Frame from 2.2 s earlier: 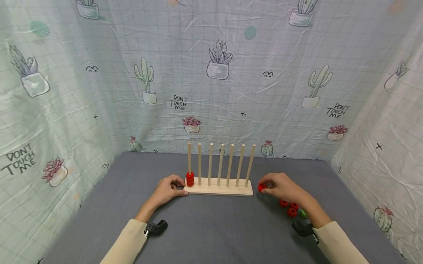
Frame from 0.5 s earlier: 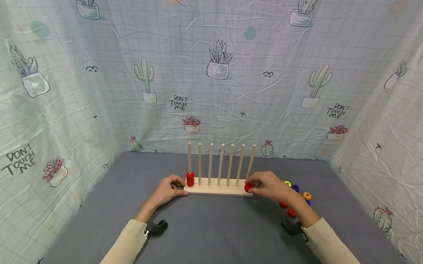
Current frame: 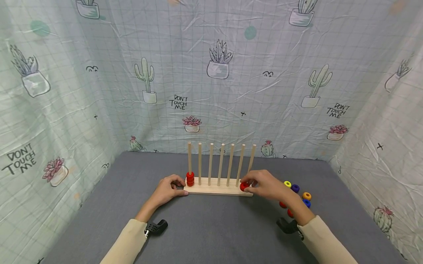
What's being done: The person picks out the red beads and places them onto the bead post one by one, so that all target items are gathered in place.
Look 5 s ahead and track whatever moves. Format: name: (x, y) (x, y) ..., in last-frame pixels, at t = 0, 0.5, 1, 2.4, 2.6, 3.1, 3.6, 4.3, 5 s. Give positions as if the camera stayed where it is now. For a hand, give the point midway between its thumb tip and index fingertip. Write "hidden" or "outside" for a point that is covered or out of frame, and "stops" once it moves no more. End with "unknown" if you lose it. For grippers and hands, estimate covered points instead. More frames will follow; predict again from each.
red wooden bead: (244, 187) (239, 186) (236, 183) (216, 169) (212, 166) (204, 158) (198, 149) (190, 142) (188, 141)
right hand: (242, 188) (236, 187) (233, 185) (213, 172) (209, 168) (202, 160) (195, 151) (187, 143) (185, 142)

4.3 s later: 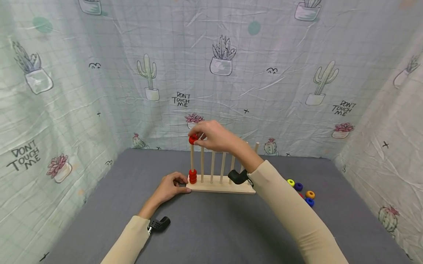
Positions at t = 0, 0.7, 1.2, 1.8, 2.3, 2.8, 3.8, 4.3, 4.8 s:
red wooden bead: (193, 139) (190, 139) (192, 138) (192, 139) (192, 140) (192, 140) (192, 140) (192, 168) (192, 168)

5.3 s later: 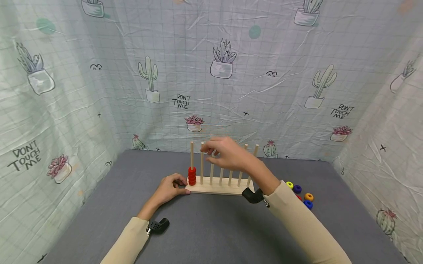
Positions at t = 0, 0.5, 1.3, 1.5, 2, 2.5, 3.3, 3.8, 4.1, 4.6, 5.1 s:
right hand: (202, 156) (212, 167) (231, 181) (237, 184) (256, 188) (276, 190) (298, 199) (295, 200) (295, 200) (294, 198) (290, 195)

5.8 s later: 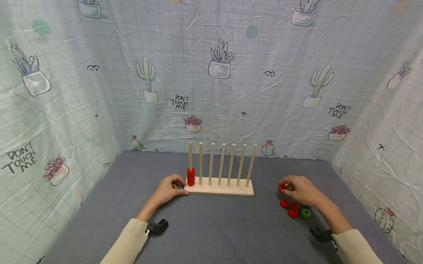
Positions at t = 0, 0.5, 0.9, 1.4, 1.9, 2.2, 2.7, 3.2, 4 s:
red wooden bead: (282, 188) (277, 187) (273, 186) (264, 183) (258, 183) (255, 183) (250, 185) (247, 185) (241, 183)
right hand: (279, 190) (274, 189) (271, 188) (262, 186) (256, 185) (253, 186) (248, 187) (244, 186) (238, 185)

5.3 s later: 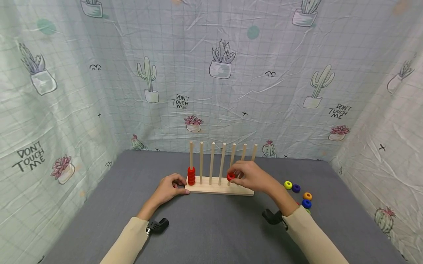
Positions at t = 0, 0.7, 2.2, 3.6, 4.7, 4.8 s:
red wooden bead: (231, 177) (225, 173) (209, 160) (199, 142) (194, 137) (193, 137)
right hand: (228, 179) (222, 176) (207, 163) (196, 144) (191, 138) (191, 138)

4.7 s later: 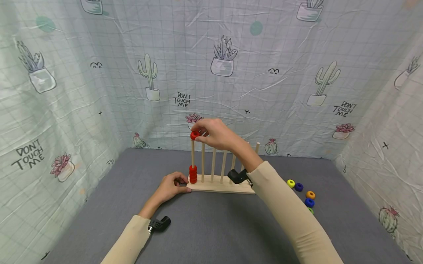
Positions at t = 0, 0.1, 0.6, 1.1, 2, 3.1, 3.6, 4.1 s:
red wooden bead: (195, 136) (194, 136) (192, 137) (193, 137) (193, 138) (192, 140) (193, 140) (193, 147)

